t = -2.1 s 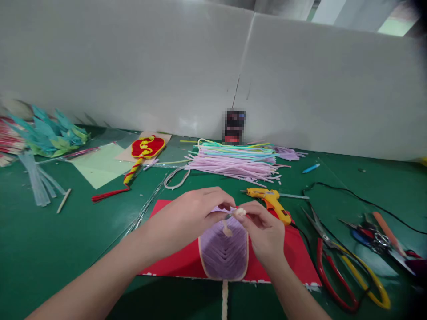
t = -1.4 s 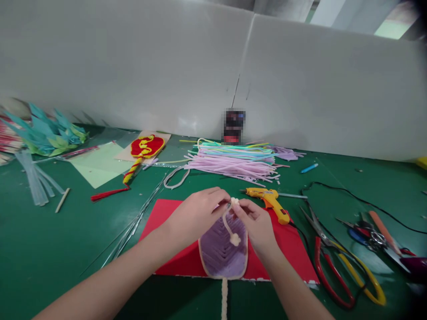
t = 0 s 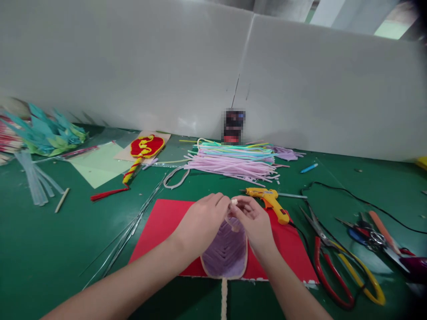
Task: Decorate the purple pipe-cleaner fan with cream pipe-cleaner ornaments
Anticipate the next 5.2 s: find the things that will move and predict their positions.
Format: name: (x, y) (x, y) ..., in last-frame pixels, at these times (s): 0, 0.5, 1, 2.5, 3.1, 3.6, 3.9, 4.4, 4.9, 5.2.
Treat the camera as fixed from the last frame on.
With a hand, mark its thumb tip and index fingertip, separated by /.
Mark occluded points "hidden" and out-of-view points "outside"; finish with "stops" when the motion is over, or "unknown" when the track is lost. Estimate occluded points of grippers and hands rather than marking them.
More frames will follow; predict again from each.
cream pipe-cleaner stem with flower ends: (230, 219) (233, 217) (233, 219) (233, 224) (235, 226) (232, 223) (232, 223) (234, 225) (232, 225) (231, 228)
left hand: (222, 214)/(226, 214) (224, 204)/(230, 205) (223, 203)/(229, 206) (226, 202)/(227, 209) (230, 204)/(232, 209) (227, 203)/(229, 207) (228, 202)/(229, 210) (228, 203)/(228, 212) (229, 202)/(228, 209) (231, 207)/(231, 215)
right hand: (232, 205)/(234, 201) (233, 207)/(234, 199) (233, 207)/(234, 200) (234, 204)/(232, 200) (236, 202)/(237, 205) (234, 204)/(234, 205) (235, 203)/(234, 205) (235, 205)/(234, 207) (237, 200)/(234, 210) (234, 204)/(234, 214)

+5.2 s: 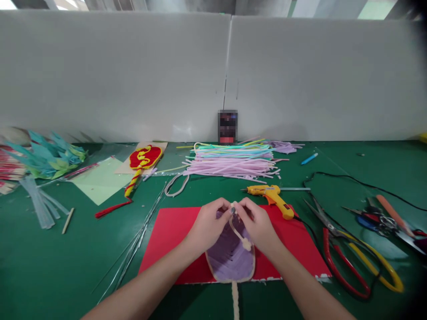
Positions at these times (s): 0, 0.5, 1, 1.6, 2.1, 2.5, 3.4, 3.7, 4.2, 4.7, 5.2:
cream pipe-cleaner stem with flower ends: (235, 230) (235, 230) (232, 230) (233, 230) (231, 232) (233, 232) (233, 232) (234, 233) (234, 215) (233, 202) (230, 202)
left hand: (232, 208)/(233, 216) (234, 210)/(236, 212) (232, 211)/(234, 215) (233, 206)/(233, 215) (231, 207)/(228, 218) (233, 207)/(233, 214) (233, 207)/(234, 215) (233, 206)/(233, 214) (221, 195)/(224, 200) (211, 187)/(219, 192) (218, 191)/(219, 190)
right hand: (235, 205)/(237, 216) (238, 205)/(239, 215) (237, 206)/(239, 217) (237, 205)/(240, 216) (236, 207)/(239, 218) (236, 205)/(241, 218) (237, 205)/(240, 219) (236, 204)/(241, 219) (247, 197)/(234, 209) (242, 198)/(239, 200) (239, 200)/(238, 199)

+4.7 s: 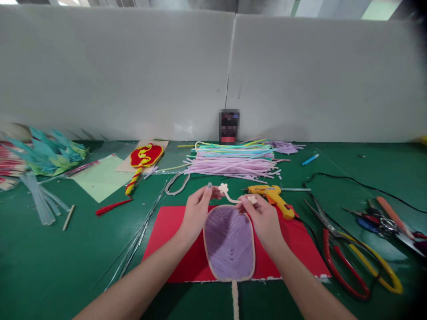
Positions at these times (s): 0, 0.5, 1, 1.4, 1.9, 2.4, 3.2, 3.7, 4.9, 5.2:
cream pipe-cleaner stem with flower ends: (234, 201) (232, 201) (227, 200) (229, 201) (230, 203) (231, 202) (232, 185) stops
left hand: (213, 186)/(220, 191) (219, 190)/(220, 189) (215, 189)/(216, 192) (217, 189)/(218, 192) (214, 185)/(219, 190) (217, 188)/(221, 196) (221, 192)/(222, 181) (222, 192)/(221, 181) (219, 190)/(216, 179) (219, 191)/(217, 180)
right hand: (243, 198)/(240, 200) (240, 200)/(239, 199) (237, 203)/(237, 195) (244, 195)/(239, 200) (247, 195)/(242, 198) (247, 195)/(241, 198) (240, 201)/(240, 198) (238, 204)/(241, 192) (237, 205)/(241, 189) (240, 201)/(239, 193)

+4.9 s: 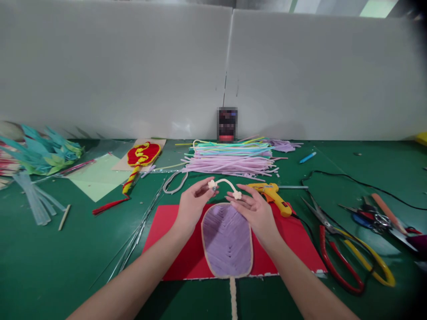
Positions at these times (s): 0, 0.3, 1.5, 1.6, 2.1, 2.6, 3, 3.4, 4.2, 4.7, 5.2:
cream pipe-cleaner stem with flower ends: (226, 181) (227, 181) (231, 184) (231, 183) (217, 199) (212, 202) (230, 194) (229, 195) (231, 202) (234, 206) (235, 207)
left hand: (216, 188)/(214, 177) (217, 189)/(215, 178) (223, 197)/(214, 176) (222, 197)/(209, 176) (235, 208)/(233, 198) (226, 205)/(229, 200) (221, 202)/(221, 190) (221, 202)/(220, 193) (226, 209)/(225, 206) (226, 212)/(227, 210) (226, 213)/(228, 209)
right hand: (235, 203)/(238, 187) (238, 198)/(236, 191) (243, 193)/(238, 196) (243, 192)/(238, 196) (238, 204)/(231, 203) (239, 208)/(231, 206) (248, 205)/(245, 201) (245, 205)/(243, 202) (241, 207)/(242, 208) (243, 211)/(247, 218) (244, 214)/(245, 217)

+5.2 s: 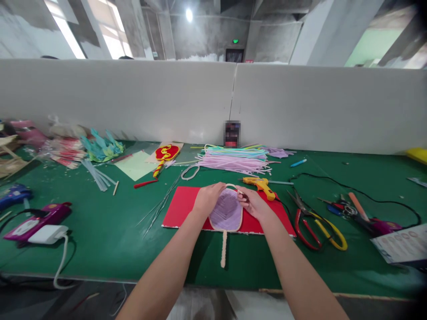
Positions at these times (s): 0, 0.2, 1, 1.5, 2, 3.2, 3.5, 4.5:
cream pipe-cleaner stem with flower ends: (232, 185) (231, 184) (226, 184) (227, 186) (228, 188) (228, 188) (228, 189) (227, 195)
right hand: (237, 188)/(238, 192) (238, 185)/(239, 191) (247, 179)/(241, 185) (237, 184)/(234, 187) (237, 184)/(237, 191) (233, 187)/(233, 188) (237, 184)/(235, 191) (236, 185)/(235, 189)

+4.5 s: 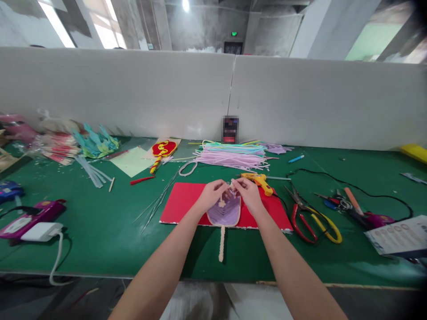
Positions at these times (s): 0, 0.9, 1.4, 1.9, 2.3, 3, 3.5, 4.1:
cream pipe-cleaner stem with flower ends: (225, 191) (225, 186) (226, 185) (231, 176) (231, 174) (231, 174) (228, 182) (238, 184)
left hand: (229, 185)/(229, 192) (228, 185)/(227, 187) (223, 179)/(227, 184) (226, 182)/(227, 176) (226, 184)/(226, 179) (225, 185)/(226, 172) (220, 178)/(221, 178) (227, 183)/(226, 181)
right hand: (234, 181)/(233, 185) (239, 177)/(235, 180) (234, 182)/(232, 181) (247, 174)/(241, 174) (246, 174)/(244, 168) (240, 178)/(241, 175) (236, 179)/(233, 176) (233, 181)/(232, 183)

